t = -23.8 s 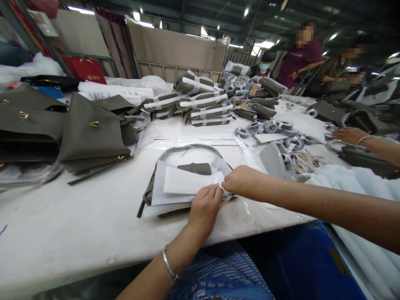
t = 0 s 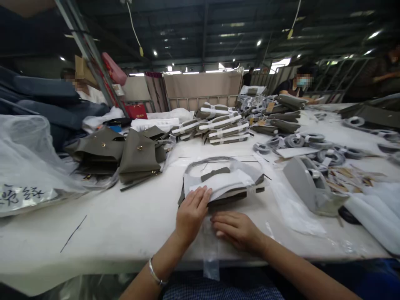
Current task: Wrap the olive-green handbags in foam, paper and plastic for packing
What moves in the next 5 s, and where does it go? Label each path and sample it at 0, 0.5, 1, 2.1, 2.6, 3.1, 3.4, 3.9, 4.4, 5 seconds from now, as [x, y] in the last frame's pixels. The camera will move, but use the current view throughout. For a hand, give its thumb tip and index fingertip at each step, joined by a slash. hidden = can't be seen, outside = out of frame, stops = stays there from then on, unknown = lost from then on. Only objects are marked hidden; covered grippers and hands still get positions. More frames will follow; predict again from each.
olive-green handbag with white paper and foam padding: [220, 183] [222, 199] [223, 203] [227, 201] [226, 200] [226, 200] [228, 201] [228, 200] [225, 203] [231, 204]
clear plastic strip: [211, 248] [212, 183] [207, 183] [204, 197] [206, 201] [204, 204] [207, 209] [215, 250] stops
left hand: [204, 204]/[211, 191] [209, 224]/[218, 213] [210, 227]/[220, 217] [212, 230]/[218, 215] [211, 228]/[212, 216] [214, 231]/[210, 217] [213, 232]/[206, 214] [210, 230]/[213, 213] [206, 230]/[216, 216] [208, 231]/[217, 216]
right hand: [220, 235]/[211, 227] [213, 175]/[215, 176] [204, 174]/[207, 176] [212, 206]/[202, 205] [215, 207]/[208, 207] [212, 211]/[206, 211] [217, 219]/[206, 218] [227, 261]/[215, 251] [218, 259]/[214, 259] [231, 259]/[218, 259]

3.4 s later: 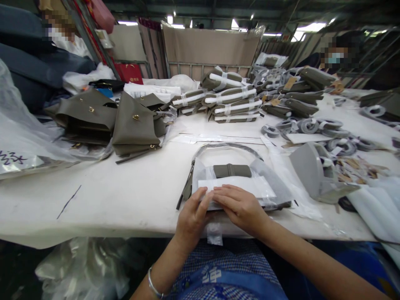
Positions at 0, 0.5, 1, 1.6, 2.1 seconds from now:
clear plastic strip: [211, 188] [216, 226] [218, 228] [221, 231] [218, 201]
left hand: [215, 210]/[211, 193] [212, 208]/[218, 193] [208, 208]/[221, 196] [210, 208]/[221, 196] [212, 210]/[219, 202]
right hand: [222, 199]/[210, 198] [226, 236]/[216, 227] [219, 234]/[214, 233] [235, 238]/[221, 237] [225, 197]/[219, 198]

